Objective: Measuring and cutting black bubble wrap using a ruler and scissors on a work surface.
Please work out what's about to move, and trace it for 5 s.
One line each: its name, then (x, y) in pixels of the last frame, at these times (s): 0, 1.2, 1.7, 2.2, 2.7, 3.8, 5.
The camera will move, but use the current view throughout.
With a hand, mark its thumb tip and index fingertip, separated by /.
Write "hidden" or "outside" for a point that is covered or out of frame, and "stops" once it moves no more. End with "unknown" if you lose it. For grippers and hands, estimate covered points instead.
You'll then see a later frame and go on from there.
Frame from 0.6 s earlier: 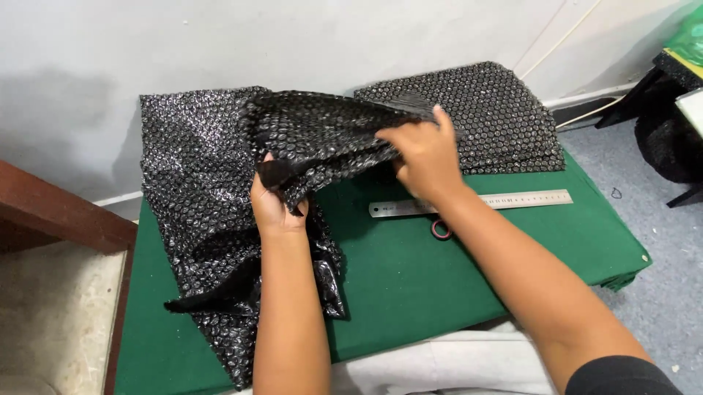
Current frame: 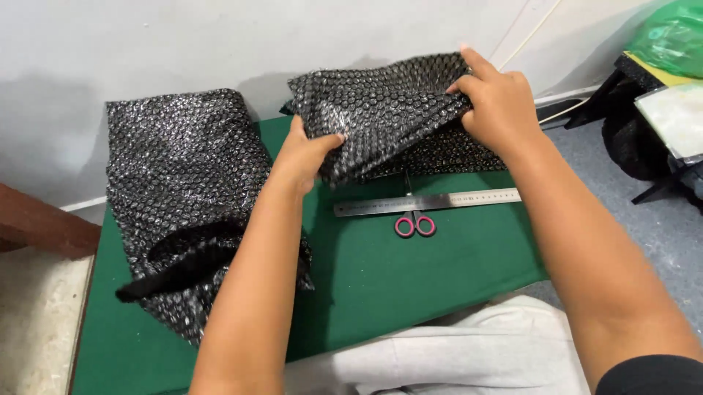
small cut piece of black bubble wrap: (379, 113) (405, 112) stops
large black bubble wrap sheet: (189, 208) (189, 208) (189, 208) (189, 208) (186, 230) (254, 207) (261, 240)
steel ruler: (434, 202) (434, 202) (434, 202) (435, 214) (472, 139) (536, 218) (536, 218)
pink-handled scissors: (413, 213) (413, 213) (413, 213) (413, 213) (413, 213) (447, 188) (459, 201)
left hand: (341, 133)/(294, 117) (343, 134)/(332, 109) (324, 114)/(304, 101) (263, 78)/(261, 57) (278, 202)/(241, 183) (231, 215)/(189, 196) (330, 254)/(315, 208)
right hand: (478, 111)/(454, 93) (460, 135)/(462, 114) (470, 135)/(474, 120) (431, 225)/(435, 205) (478, 147)/(484, 140) (447, 188)/(456, 175) (311, 213)/(323, 187)

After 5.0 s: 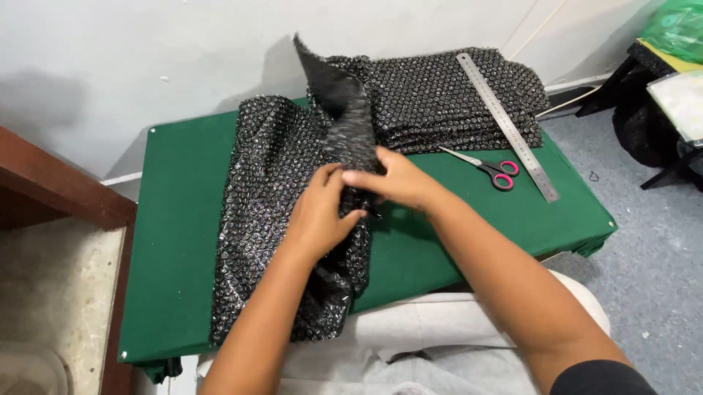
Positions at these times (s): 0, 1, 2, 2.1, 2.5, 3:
large black bubble wrap sheet: (291, 208) (348, 190) (343, 178) (338, 170) (324, 168) (330, 176)
left hand: (361, 217)/(346, 175) (132, 197)/(73, 180) (307, 215)/(276, 185) (297, 207)/(265, 179) (253, 206)/(215, 179) (411, 201)/(382, 161)
right hand: (345, 178)/(352, 158) (551, 130)/(550, 129) (446, 183)/(455, 154) (446, 179)/(453, 152) (446, 176)/(452, 149) (552, 135)/(590, 147)

